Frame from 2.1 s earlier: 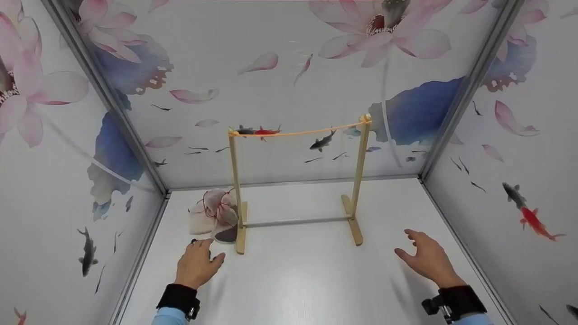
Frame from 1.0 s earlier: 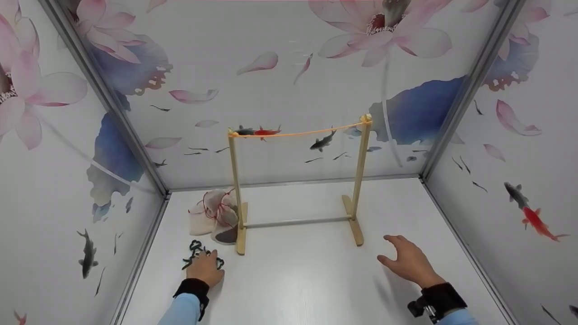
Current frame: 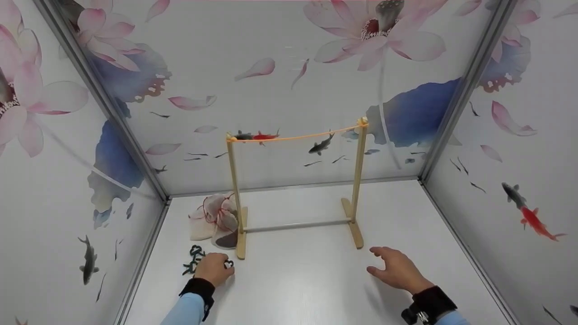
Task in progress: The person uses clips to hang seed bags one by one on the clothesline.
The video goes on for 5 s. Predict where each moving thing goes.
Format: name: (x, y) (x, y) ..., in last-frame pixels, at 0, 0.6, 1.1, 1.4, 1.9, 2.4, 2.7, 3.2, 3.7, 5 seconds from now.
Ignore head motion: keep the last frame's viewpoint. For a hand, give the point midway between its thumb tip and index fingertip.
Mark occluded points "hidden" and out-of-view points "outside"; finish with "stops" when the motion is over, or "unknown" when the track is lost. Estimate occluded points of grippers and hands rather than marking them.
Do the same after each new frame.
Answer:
dark green clip: (228, 265) (267, 253) (300, 246) (306, 244) (314, 244) (323, 248) (330, 250) (331, 253) (333, 259) (332, 260)
mesh bag of black seeds: (226, 235) (226, 235) (226, 235) (226, 235) (226, 235) (226, 235) (226, 235) (226, 235) (231, 227) (231, 220)
left hand: (235, 267) (278, 253) (308, 246) (314, 242) (315, 242) (260, 235) (233, 220) (231, 218) (236, 222) (230, 210)
right hand: (372, 260) (346, 257) (316, 250) (314, 248) (318, 247) (332, 253) (338, 254) (339, 256) (342, 262) (341, 263)

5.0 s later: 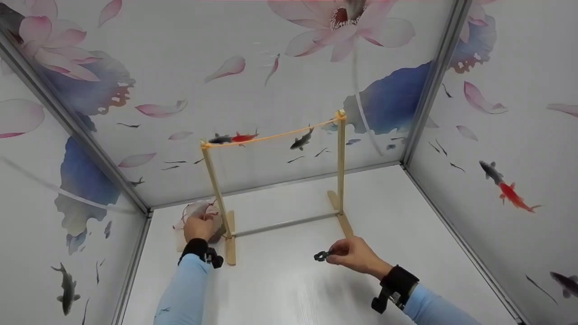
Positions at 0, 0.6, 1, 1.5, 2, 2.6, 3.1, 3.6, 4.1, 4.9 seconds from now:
dark green clip: (322, 256) (309, 210) (285, 168) (255, 140) (239, 139) (230, 144) (236, 147) (236, 155) stops
mesh bag of black seeds: (216, 228) (215, 218) (232, 197) (243, 177) (242, 167) (239, 166) (241, 176) stops
left hand: (215, 217) (214, 196) (227, 179) (234, 161) (233, 153) (232, 146) (234, 155) (217, 167) (203, 200) (208, 263)
right hand: (332, 258) (318, 213) (300, 172) (268, 144) (255, 137) (245, 139) (244, 147) (272, 172) (288, 175) (309, 201)

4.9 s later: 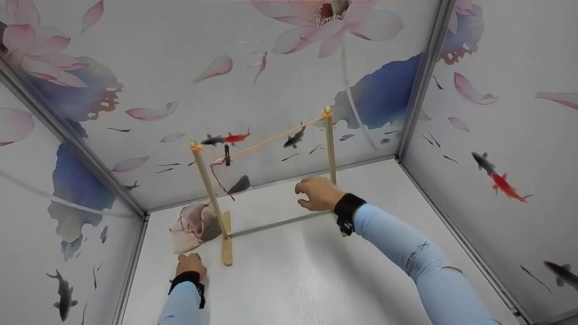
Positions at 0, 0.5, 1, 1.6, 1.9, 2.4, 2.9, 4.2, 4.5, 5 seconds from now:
dark green clip: hidden hidden hidden (199, 257) (209, 243) (262, 220) (279, 213) (304, 220) (309, 223) (311, 234)
left hand: (205, 264) (205, 266) (204, 272) (204, 262) (216, 252) (262, 225) (282, 216) (218, 226) (224, 230) (219, 231)
right hand: (303, 198) (308, 205) (309, 214) (312, 219) (308, 219) (288, 217) (290, 215) (315, 224) (319, 229) (322, 238)

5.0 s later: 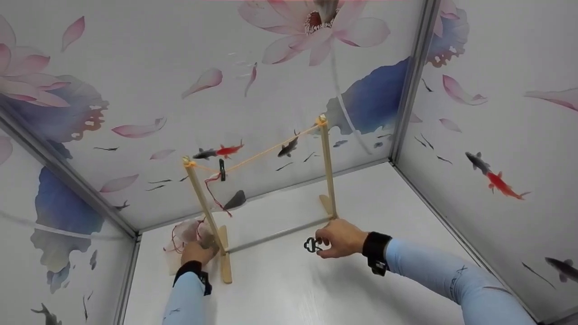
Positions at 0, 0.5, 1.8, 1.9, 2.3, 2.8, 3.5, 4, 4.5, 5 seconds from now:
dark green clip: (312, 245) (314, 246) (292, 191) (286, 183) (265, 164) (261, 154) (252, 162) (248, 165) (249, 164) (251, 175)
mesh bag of green seeds: (206, 239) (209, 269) (247, 214) (251, 206) (263, 191) (255, 182) (250, 181) (251, 181) (250, 184) (255, 197)
left hand: (216, 247) (211, 260) (246, 209) (247, 203) (258, 186) (251, 179) (251, 174) (250, 171) (250, 174) (250, 197)
right hand: (324, 249) (326, 251) (311, 195) (306, 186) (285, 163) (278, 151) (264, 157) (259, 158) (256, 156) (288, 191)

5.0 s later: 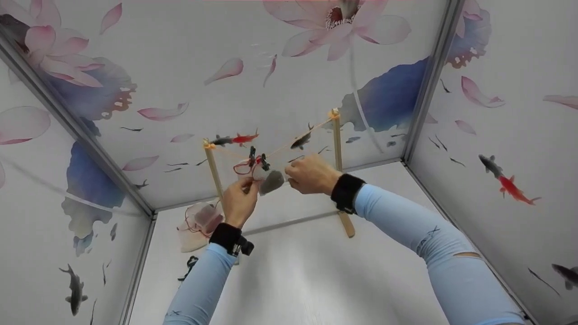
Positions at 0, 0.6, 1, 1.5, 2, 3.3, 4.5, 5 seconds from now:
dark green clip: hidden hidden hidden hidden (216, 240) (293, 226) (336, 239) (334, 244)
left hand: (262, 183) (221, 227) (210, 264) (213, 265) (226, 244) (277, 221) (224, 250) (226, 251)
right hand: (299, 179) (319, 202) (325, 213) (326, 222) (321, 229) (304, 229) (346, 242) (344, 247)

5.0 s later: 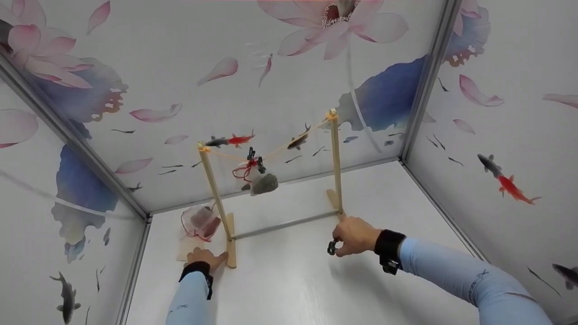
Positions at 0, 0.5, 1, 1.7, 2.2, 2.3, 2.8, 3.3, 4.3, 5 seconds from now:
dark green clip: (332, 246) (331, 247) (330, 249) (322, 237) (309, 194) (304, 182) (284, 146) (283, 144) (275, 152) (275, 148)
mesh bag of beige seeds: (191, 248) (212, 264) (222, 276) (231, 250) (271, 211) (274, 202) (279, 183) (279, 177) (279, 172) (283, 171)
left hand: (223, 255) (212, 258) (217, 263) (239, 237) (271, 199) (277, 192) (280, 168) (276, 164) (273, 159) (275, 158)
right hand: (343, 249) (342, 249) (341, 250) (333, 238) (322, 197) (320, 185) (301, 147) (299, 140) (285, 148) (280, 152)

